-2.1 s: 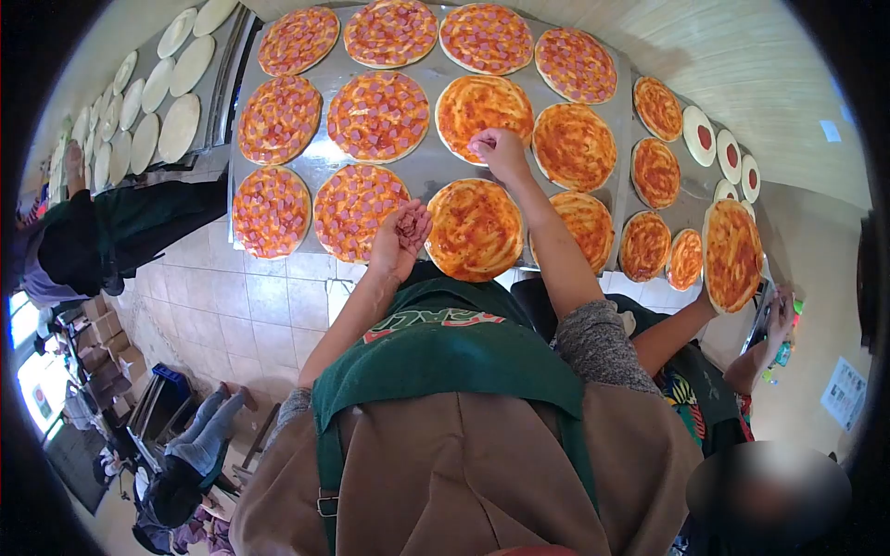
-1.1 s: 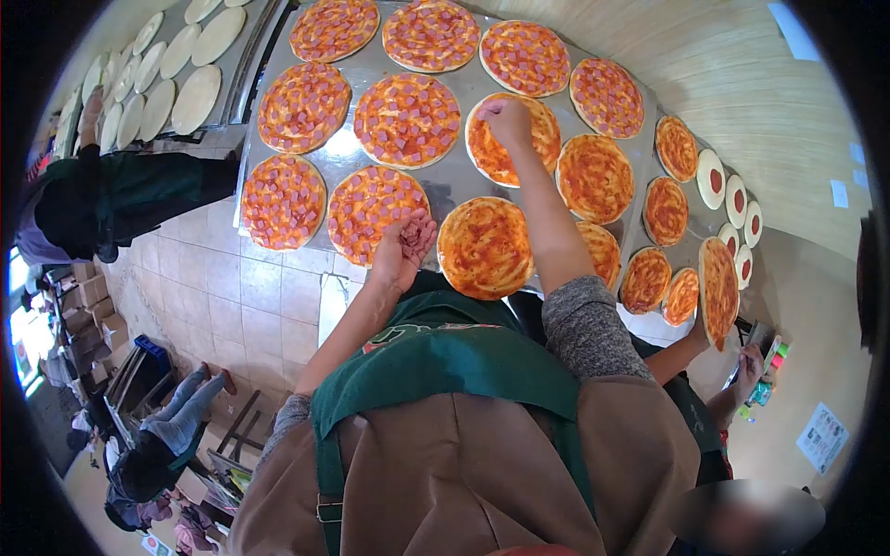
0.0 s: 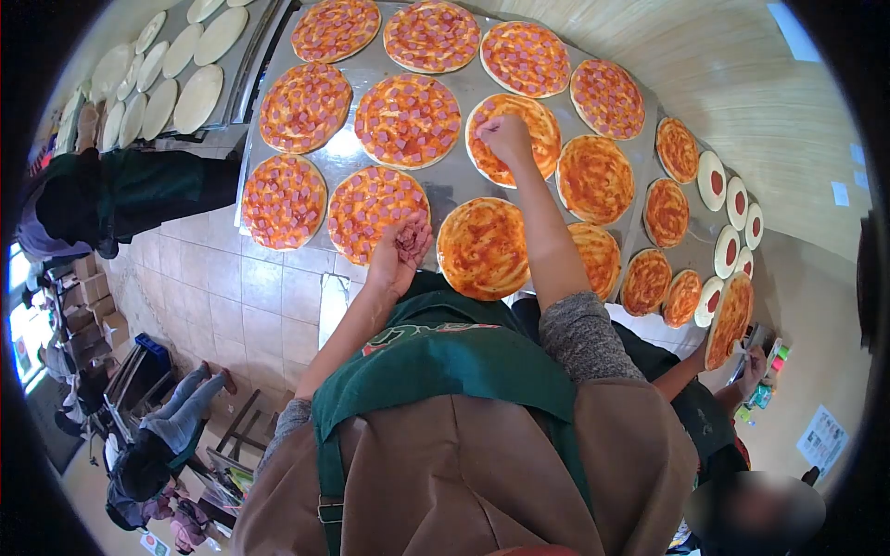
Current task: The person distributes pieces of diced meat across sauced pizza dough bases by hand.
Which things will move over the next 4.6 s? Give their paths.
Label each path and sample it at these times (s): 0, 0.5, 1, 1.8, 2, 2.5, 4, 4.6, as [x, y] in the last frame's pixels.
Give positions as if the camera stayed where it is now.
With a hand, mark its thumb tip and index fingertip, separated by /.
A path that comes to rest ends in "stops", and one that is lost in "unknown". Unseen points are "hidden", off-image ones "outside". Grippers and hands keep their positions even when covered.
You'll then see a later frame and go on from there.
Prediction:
handful of diced meat: [412, 239] [410, 241] [417, 239] [430, 232] [435, 223] [442, 217] [410, 221] [412, 224]
left hand: [400, 220]/[416, 214] [398, 223]/[414, 217] [405, 221]/[420, 216] [418, 213]/[437, 210] [424, 205]/[442, 203] [429, 196]/[446, 189] [398, 202]/[414, 197] [398, 205]/[416, 199]
right hand: [478, 133]/[484, 135] [476, 130]/[487, 131] [484, 147]/[487, 145] [448, 198]/[452, 193] [442, 230]/[445, 208] [469, 211]/[463, 199] [517, 172]/[511, 168] [513, 178]/[508, 173]

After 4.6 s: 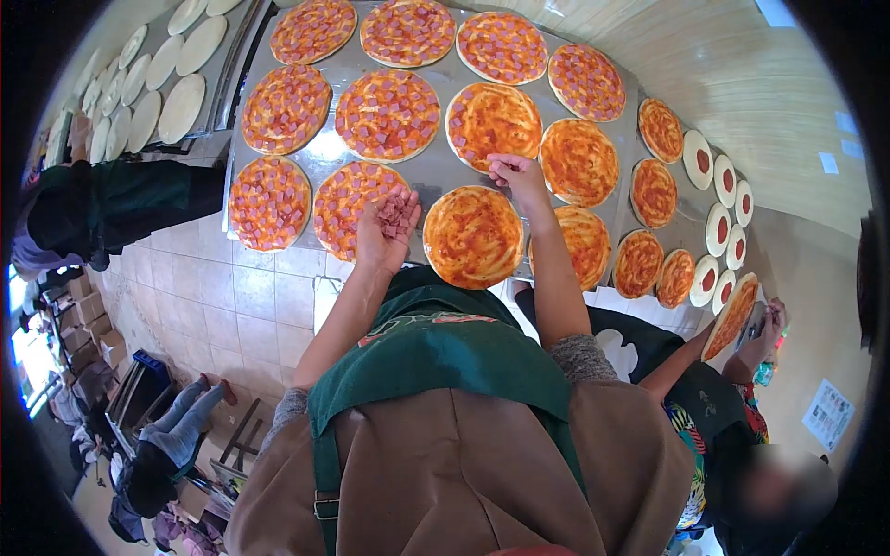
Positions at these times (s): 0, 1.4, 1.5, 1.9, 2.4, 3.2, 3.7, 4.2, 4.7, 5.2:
right hand: [494, 164]/[489, 159] [498, 162]/[503, 158] [500, 163]/[508, 159] [505, 164]/[513, 164] [532, 169]/[527, 163] [539, 165]/[536, 161] [527, 157]/[536, 153] [546, 155]/[542, 152] [539, 145]/[541, 141] [553, 129]/[554, 128]

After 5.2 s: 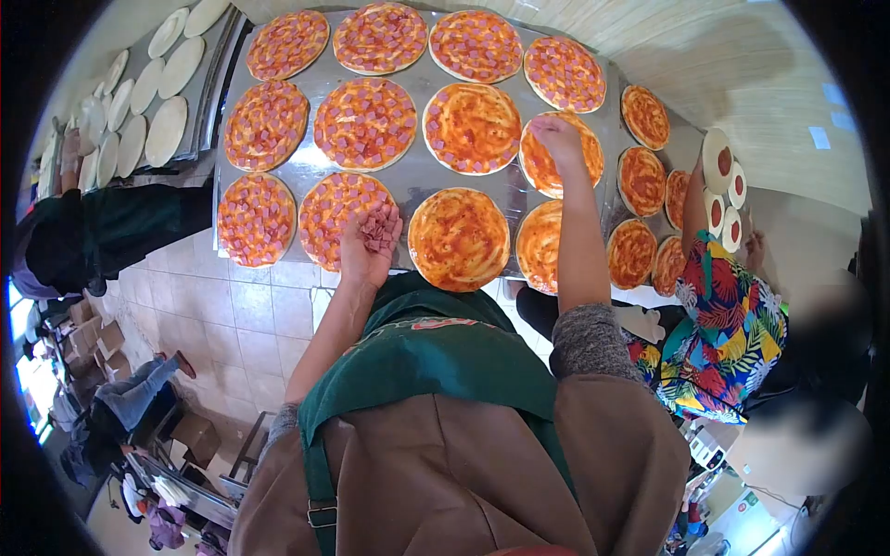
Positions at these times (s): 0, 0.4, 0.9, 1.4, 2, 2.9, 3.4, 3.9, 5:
handful of diced meat: [377, 229] [384, 225] [383, 225] [408, 213] [409, 218] [390, 225] [387, 223] [384, 222] [275, 224]
left hand: [361, 212]/[379, 203] [366, 208]/[386, 200] [367, 206]/[387, 199] [395, 189]/[418, 182] [401, 194]/[423, 188] [378, 205]/[396, 196] [376, 203]/[393, 194] [374, 201]/[392, 193] [261, 213]/[268, 199]
right hand: [531, 124]/[532, 123] [524, 128]/[522, 122] [524, 121]/[521, 123] [424, 195]/[425, 182] [454, 186]/[448, 174] [517, 111]/[518, 109] [517, 102]/[521, 100] [520, 117]/[524, 116] [510, 96]/[514, 96]

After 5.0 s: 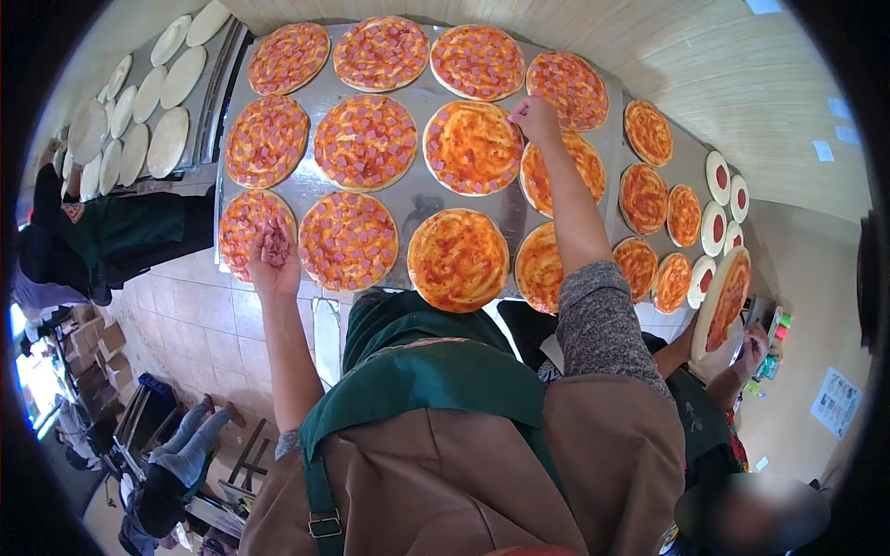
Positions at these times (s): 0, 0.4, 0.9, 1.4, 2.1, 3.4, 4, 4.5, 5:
handful of diced meat: [275, 246] [280, 244] [302, 240] [317, 235] [370, 228] [306, 241] [307, 239] [307, 241] [320, 239]
left hand: [261, 234]/[268, 221] [265, 231]/[273, 218] [287, 226]/[298, 213] [301, 218]/[313, 208] [355, 201]/[374, 195] [294, 224]/[303, 213] [294, 223]/[305, 212] [295, 227]/[305, 214] [309, 221]/[319, 210]
right hand: [512, 115]/[516, 114] [520, 106]/[516, 101] [498, 109]/[499, 108] [485, 103]/[484, 104] [378, 204]/[374, 193] [476, 102]/[476, 100] [455, 103]/[457, 100] [496, 86]/[491, 83] [496, 109]/[480, 102]

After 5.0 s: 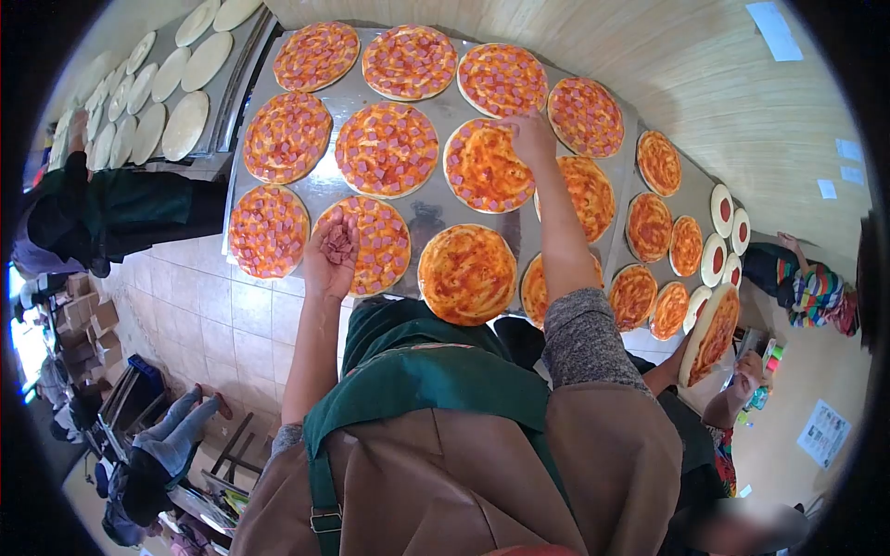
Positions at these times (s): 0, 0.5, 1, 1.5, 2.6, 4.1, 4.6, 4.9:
handful of diced meat: [338, 242] [345, 246] [390, 237] [407, 248] [390, 252] [385, 258] stops
left hand: [328, 223]/[339, 213] [334, 227]/[350, 218] [382, 212]/[403, 205] [402, 223]/[423, 217] [382, 229]/[401, 221] [378, 238]/[396, 230] stops
right hand: [518, 130]/[503, 122] [496, 133]/[496, 129] [396, 216]/[399, 203] [443, 209]/[437, 202] [473, 176]/[477, 178] [499, 189]/[502, 188] [497, 185]/[503, 182] [520, 178]/[524, 172]

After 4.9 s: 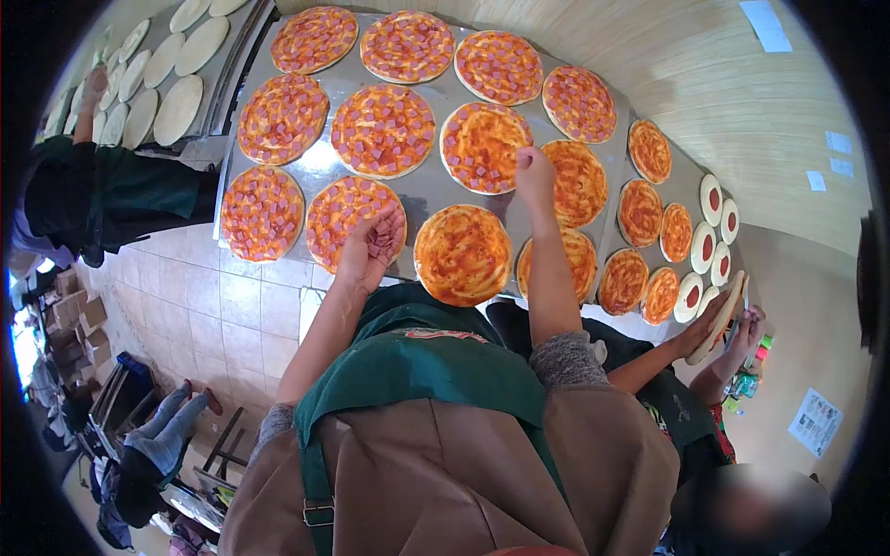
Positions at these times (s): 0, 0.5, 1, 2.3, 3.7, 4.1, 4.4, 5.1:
handful of diced meat: [380, 239] [388, 234] [390, 236] [420, 225] [393, 233] [390, 232] [389, 232] [399, 220]
left hand: [374, 216]/[392, 207] [381, 213]/[399, 207] [382, 214]/[401, 208] [414, 202]/[432, 197] [386, 210]/[403, 205] [383, 210]/[400, 205] [382, 209]/[398, 203] [389, 196]/[411, 190]
right hand: [517, 159]/[521, 154] [513, 165]/[512, 162] [521, 160]/[524, 158] [438, 201]/[431, 189] [480, 124]/[478, 123] [472, 125]/[476, 126] [485, 113]/[487, 111] [473, 116]/[477, 112]

